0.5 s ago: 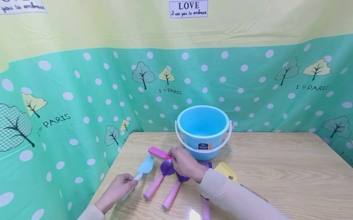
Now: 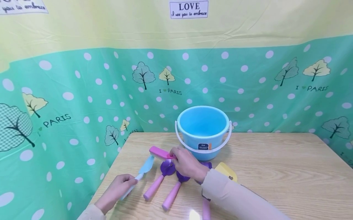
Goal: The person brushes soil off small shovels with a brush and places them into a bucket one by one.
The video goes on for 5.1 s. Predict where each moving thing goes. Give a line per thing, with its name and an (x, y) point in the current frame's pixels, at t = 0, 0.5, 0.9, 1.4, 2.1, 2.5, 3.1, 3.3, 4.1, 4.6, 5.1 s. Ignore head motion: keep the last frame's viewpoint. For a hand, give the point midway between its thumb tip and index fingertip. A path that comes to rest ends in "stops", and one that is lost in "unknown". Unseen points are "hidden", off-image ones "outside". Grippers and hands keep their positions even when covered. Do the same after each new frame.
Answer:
pink scrub brush: (163, 154) (163, 155) (161, 156) (158, 158) (149, 164) (150, 166) (157, 161) (158, 161) (153, 161) (150, 165) (156, 162)
right hand: (169, 159) (168, 161) (167, 162) (164, 164) (156, 170) (156, 172) (160, 168) (162, 167) (158, 167) (156, 171) (161, 168)

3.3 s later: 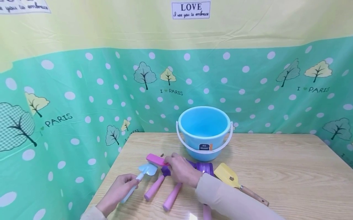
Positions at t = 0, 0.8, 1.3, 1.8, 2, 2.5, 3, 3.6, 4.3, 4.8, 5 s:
pink scrub brush: (159, 161) (154, 161) (151, 166) (157, 162) (158, 161) (163, 158) (168, 156) (175, 154) (182, 157) (187, 160) (189, 162)
small light blue shovel: (140, 178) (140, 178) (140, 178) (140, 178) (140, 178) (140, 177) (139, 177) (139, 173) (140, 168) (143, 160) (145, 156)
left hand: (136, 183) (137, 183) (137, 183) (137, 183) (137, 183) (137, 183) (136, 182) (135, 178) (136, 173) (138, 162) (140, 159)
right hand: (163, 168) (160, 167) (157, 172) (162, 168) (163, 167) (168, 165) (172, 161) (181, 160) (189, 163) (194, 166) (197, 168)

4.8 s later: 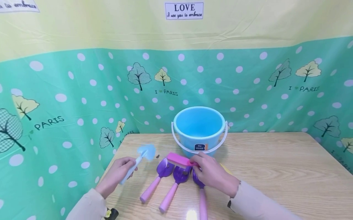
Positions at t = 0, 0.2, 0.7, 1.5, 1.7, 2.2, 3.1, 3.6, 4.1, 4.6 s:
pink scrub brush: (183, 161) (185, 162) (190, 167) (196, 172) (197, 172) (200, 172) (202, 171) (204, 172) stops
small light blue shovel: (138, 161) (140, 157) (145, 151) (156, 138) (161, 134) (171, 127) (192, 125) (197, 130) hidden hidden
left hand: (133, 164) (136, 160) (140, 156) (151, 142) (156, 139) (166, 131) (183, 127) (190, 129) (194, 133) (195, 134)
right hand: (190, 167) (193, 168) (198, 173) (206, 179) (207, 178) (209, 178) (212, 179) (213, 180) stops

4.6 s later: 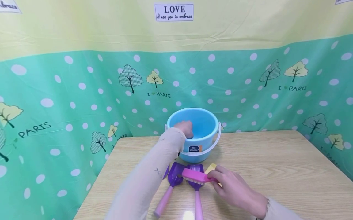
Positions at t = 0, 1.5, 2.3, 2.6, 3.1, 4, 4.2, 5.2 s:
pointed purple shovel with pink handle: (165, 173) (165, 173) (165, 173) (165, 173) (165, 173) (165, 173) (165, 173) (150, 186)
left hand: (189, 136) (182, 132) (175, 141) (172, 148) (167, 162) (158, 182) (155, 183) (150, 187)

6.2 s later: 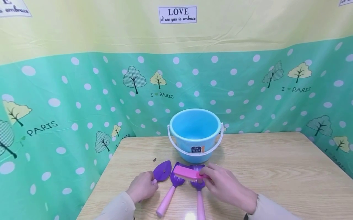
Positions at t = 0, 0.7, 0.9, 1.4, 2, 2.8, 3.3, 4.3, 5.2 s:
pink scrub brush: (190, 174) (174, 168) (170, 168) (162, 173) (163, 171) (167, 162) (159, 171) (167, 166) (162, 171)
pointed purple shovel with pink handle: (155, 181) (149, 180) (149, 181) (148, 181) (145, 182) stops
left hand: (153, 185) (148, 185) (147, 187) (146, 188) (142, 190) stops
right hand: (200, 180) (182, 173) (177, 173) (170, 177) (169, 177) (172, 168) (167, 177) (173, 173) (170, 177)

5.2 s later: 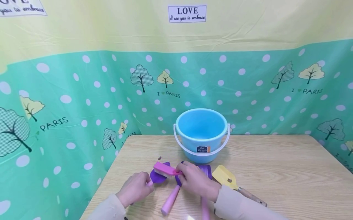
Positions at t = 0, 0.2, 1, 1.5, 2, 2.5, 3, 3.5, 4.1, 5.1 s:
pink scrub brush: (168, 170) (167, 172) (174, 167) (179, 163) (178, 160) (178, 160) (178, 160) (172, 161) (164, 167) (172, 163)
left hand: (148, 189) (149, 189) (149, 189) (148, 191) (148, 188) (149, 185) (148, 185) (149, 183) stops
right hand: (175, 176) (174, 179) (180, 173) (184, 169) (184, 167) (185, 167) (185, 168) (179, 170) (171, 175) (178, 172)

